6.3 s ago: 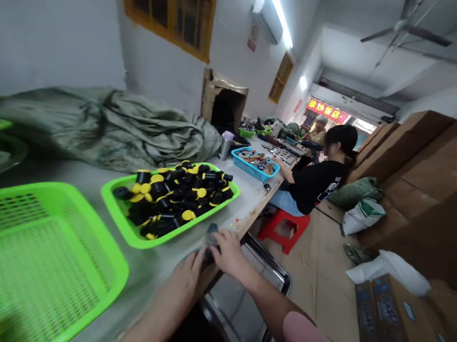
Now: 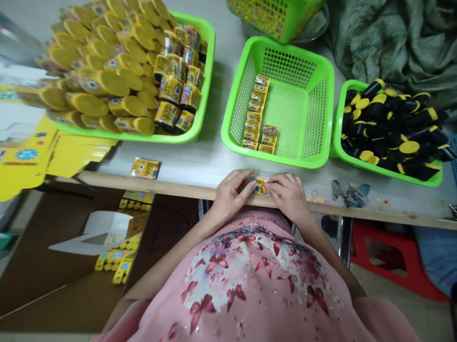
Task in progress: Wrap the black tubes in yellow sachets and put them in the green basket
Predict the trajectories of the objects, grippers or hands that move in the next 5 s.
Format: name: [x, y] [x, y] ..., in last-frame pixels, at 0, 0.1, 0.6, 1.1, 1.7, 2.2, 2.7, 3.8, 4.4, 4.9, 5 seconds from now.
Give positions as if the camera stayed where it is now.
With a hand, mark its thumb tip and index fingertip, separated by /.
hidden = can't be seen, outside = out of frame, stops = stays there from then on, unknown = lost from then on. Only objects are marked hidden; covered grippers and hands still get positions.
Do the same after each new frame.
black tube with yellow cap: hidden hidden hidden hidden [319, 164] [286, 182] [281, 181] [268, 186] [267, 181] [268, 190] [268, 192]
yellow printed sachet: [261, 186] [261, 186] [264, 189] [258, 182] [262, 183] [270, 189] [269, 186] [264, 193] [265, 184] [267, 192] [268, 194]
left hand: [254, 183]/[256, 174] [255, 183]/[255, 175] [273, 187]/[267, 191] [261, 181]/[259, 186] [270, 188]/[265, 186] [269, 192]/[270, 189] [269, 189]/[271, 187] [270, 186]/[273, 185] [276, 191]/[268, 178] [270, 188]/[278, 188] [271, 190]/[277, 189]
right hand: [268, 187]/[263, 188] [267, 187]/[263, 188] [272, 183]/[269, 182] [400, 149]/[409, 135] [332, 160]/[325, 154] [294, 176]/[291, 170] [287, 181]/[288, 172] [278, 188]/[273, 178] [265, 194]/[277, 171] [264, 201]/[277, 174] [264, 202]/[278, 175]

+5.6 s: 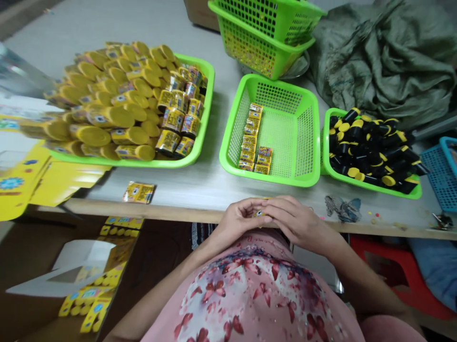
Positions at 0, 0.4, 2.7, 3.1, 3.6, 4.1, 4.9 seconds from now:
black tube with yellow cap: [270, 160] [271, 139] [267, 144] stops
yellow printed sachet: [260, 213] [271, 139] [267, 144] stops
black tube with yellow cap: hidden hidden [295, 179] [286, 198] [283, 199] [281, 199] [274, 208]
yellow printed sachet: hidden [262, 204] [257, 207] [270, 210] [260, 210] [261, 211] [269, 210]
left hand: [273, 221]/[269, 202] [245, 199]/[241, 191] [262, 208]/[261, 205] [265, 211]/[266, 208] [266, 216]/[264, 210] [267, 220]/[267, 209] [278, 219]/[274, 209]
right hand: [277, 222]/[258, 213] [272, 146]/[274, 140] [240, 168]/[242, 155] [282, 202]/[285, 188] unknown

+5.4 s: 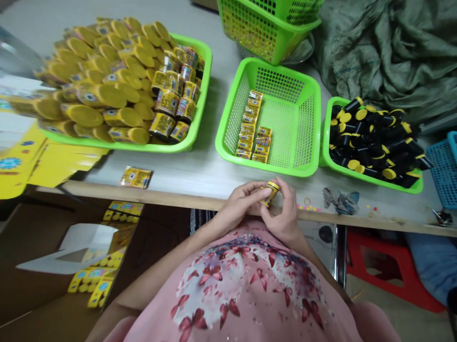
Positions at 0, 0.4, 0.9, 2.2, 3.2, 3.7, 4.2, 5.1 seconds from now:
black tube with yellow cap: [271, 192] [268, 199] [265, 189] [277, 161] stops
yellow printed sachet: [268, 195] [266, 201] [262, 190] [277, 161] stops
left hand: [273, 192]/[272, 188] [273, 199]/[274, 199] [273, 197]/[270, 186] [249, 194]/[251, 186] [265, 196]/[259, 196] [264, 194]/[257, 192] [262, 197]/[259, 197] [266, 205]/[261, 201]
right hand: [265, 202]/[278, 180] [265, 209]/[277, 185] [265, 207]/[264, 180] [344, 186]/[345, 187] [269, 198]/[257, 190] [373, 169]/[367, 157] [365, 172]/[358, 168] [280, 198]/[281, 182]

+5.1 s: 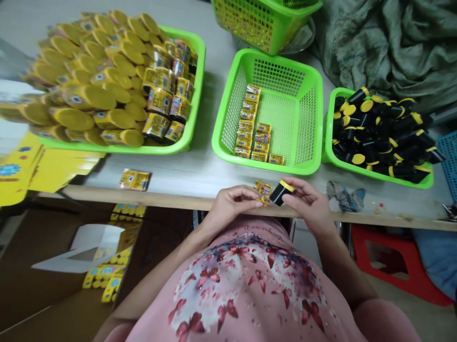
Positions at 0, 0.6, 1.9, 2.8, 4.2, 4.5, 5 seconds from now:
black tube with yellow cap: [281, 192] [267, 193] [260, 193] [258, 205] [279, 146] [278, 150] [278, 150]
yellow printed sachet: [264, 194] [253, 200] [259, 197] [257, 207] [279, 146] [278, 150] [278, 150]
left hand: [265, 205]/[260, 201] [258, 205]/[256, 194] [260, 191]/[270, 195] [260, 201]/[265, 200] [238, 191]/[240, 183] [238, 191]/[240, 184] [250, 190]/[249, 187]
right hand: [280, 198]/[280, 181] [263, 202]/[276, 186] [258, 207]/[267, 178] [260, 212]/[259, 192] [282, 151]/[279, 148] [286, 150]/[280, 144] [264, 195]/[258, 193]

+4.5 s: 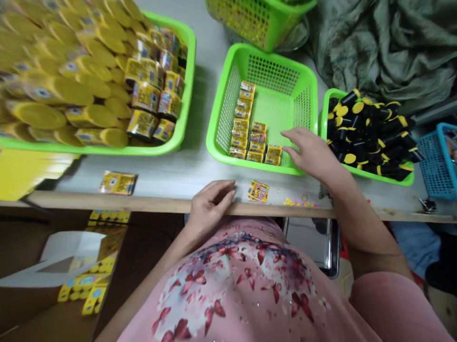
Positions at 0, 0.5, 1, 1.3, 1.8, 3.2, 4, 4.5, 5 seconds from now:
black tube with yellow cap: hidden hidden hidden hidden [350, 158] [271, 195] [265, 196] [260, 200] [256, 205]
yellow printed sachet: [258, 192] [254, 195] [262, 194] [263, 194] [261, 195] [254, 200] [248, 201] [252, 211] [252, 208]
left hand: [236, 194]/[238, 187] [249, 194]/[247, 189] [262, 195]/[253, 194] [263, 193]/[255, 192] [264, 202]/[259, 188] [255, 206]/[249, 199] [262, 208]/[255, 196] [266, 204]/[261, 191] [257, 209]/[258, 190]
right hand: [284, 153]/[278, 146] [262, 197]/[255, 195] [343, 166]/[338, 155] [360, 163]/[341, 155] [354, 163]/[361, 147] [280, 194]/[275, 185] [269, 200]/[272, 190] [268, 203]/[264, 197] [262, 205]/[263, 193]

